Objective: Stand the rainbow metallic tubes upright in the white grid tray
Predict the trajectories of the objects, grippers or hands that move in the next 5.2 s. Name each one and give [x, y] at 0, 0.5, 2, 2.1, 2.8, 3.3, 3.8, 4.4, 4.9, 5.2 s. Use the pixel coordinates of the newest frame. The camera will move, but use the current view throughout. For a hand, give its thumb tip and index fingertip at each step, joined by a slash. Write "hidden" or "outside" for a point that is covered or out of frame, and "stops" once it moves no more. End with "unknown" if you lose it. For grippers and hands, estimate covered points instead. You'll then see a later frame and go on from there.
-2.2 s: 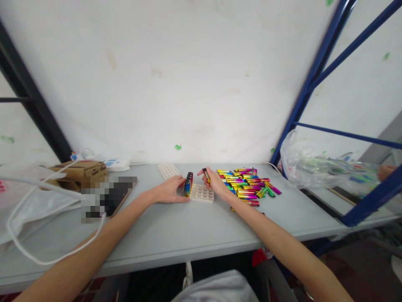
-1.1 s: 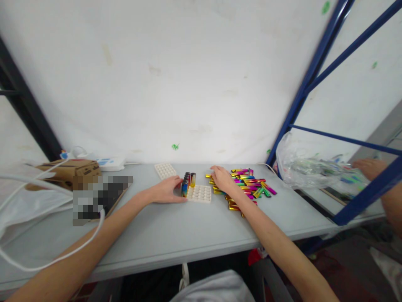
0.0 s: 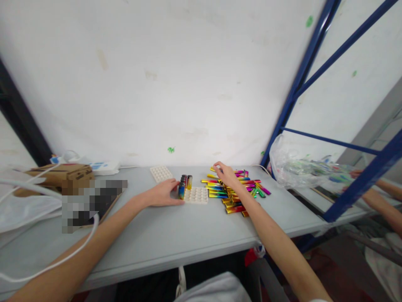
blue-gold metallic tube: [215, 169] [213, 172] [197, 181] [196, 184] [190, 183] stops
gold metallic tube: hidden hidden hidden hidden hidden hidden [220, 180] [215, 172] [206, 175] [206, 178]
right hand: [213, 168]/[212, 169] [207, 168]/[209, 176] [195, 179]/[200, 187] [193, 182]/[199, 188] [188, 185]/[193, 183] [209, 174]/[209, 175] [218, 178]/[217, 176] [211, 166]/[211, 162] [204, 167]/[203, 173] [202, 171]/[210, 181]

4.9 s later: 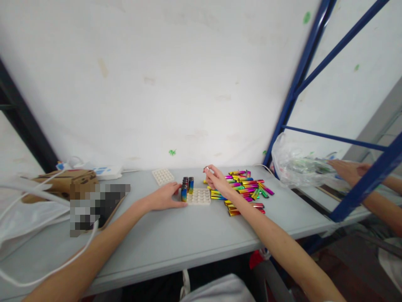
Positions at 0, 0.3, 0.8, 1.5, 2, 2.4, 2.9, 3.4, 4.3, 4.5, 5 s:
gold metallic tube: [207, 176] [207, 179] [202, 185] [191, 188] [191, 189] [191, 189] [191, 189] [191, 189] [191, 189] hidden hidden
red-gold metallic tube: hidden hidden hidden hidden hidden [212, 176] [213, 176] [208, 182] [195, 193] [192, 192] [191, 191]
right hand: [205, 169]/[205, 174] [204, 173]/[212, 183] [198, 178]/[202, 187] [187, 193]/[194, 192] [215, 181]/[216, 181] [214, 175]/[214, 174] [210, 168]/[210, 170] [199, 178]/[208, 187] [193, 189]/[199, 194] [191, 192]/[194, 194] [207, 177]/[207, 180]

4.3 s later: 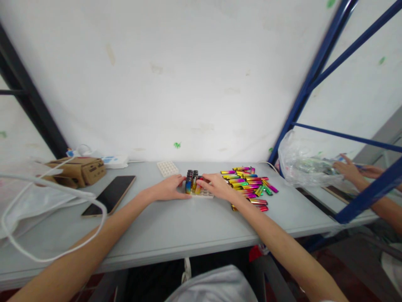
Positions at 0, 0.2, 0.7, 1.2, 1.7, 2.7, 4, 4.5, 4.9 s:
magenta-gold metallic tube: hidden hidden hidden [224, 173] [215, 171] [210, 175] [194, 186] stops
gold metallic tube: hidden hidden hidden hidden hidden hidden hidden [226, 175] [225, 162]
right hand: [197, 182]/[202, 187] [195, 185]/[198, 187] [211, 171]/[211, 174] [225, 173]/[223, 173] [211, 167]/[214, 172] [202, 172]/[208, 180] [211, 173]/[212, 178] [226, 179]/[224, 179] [223, 161]/[221, 161]

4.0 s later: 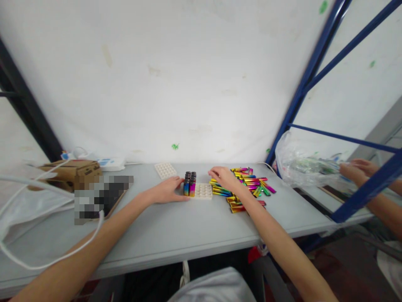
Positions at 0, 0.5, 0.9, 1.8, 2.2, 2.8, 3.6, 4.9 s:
gold metallic tube: hidden [225, 177] [223, 163] [210, 176] [208, 173] [201, 180] stops
right hand: [210, 174]/[210, 179] [224, 180]/[223, 180] [222, 162]/[219, 162] [205, 174]/[214, 181] [203, 174]/[208, 180] [200, 180]/[202, 183] [208, 174]/[207, 176] [213, 165]/[217, 172]

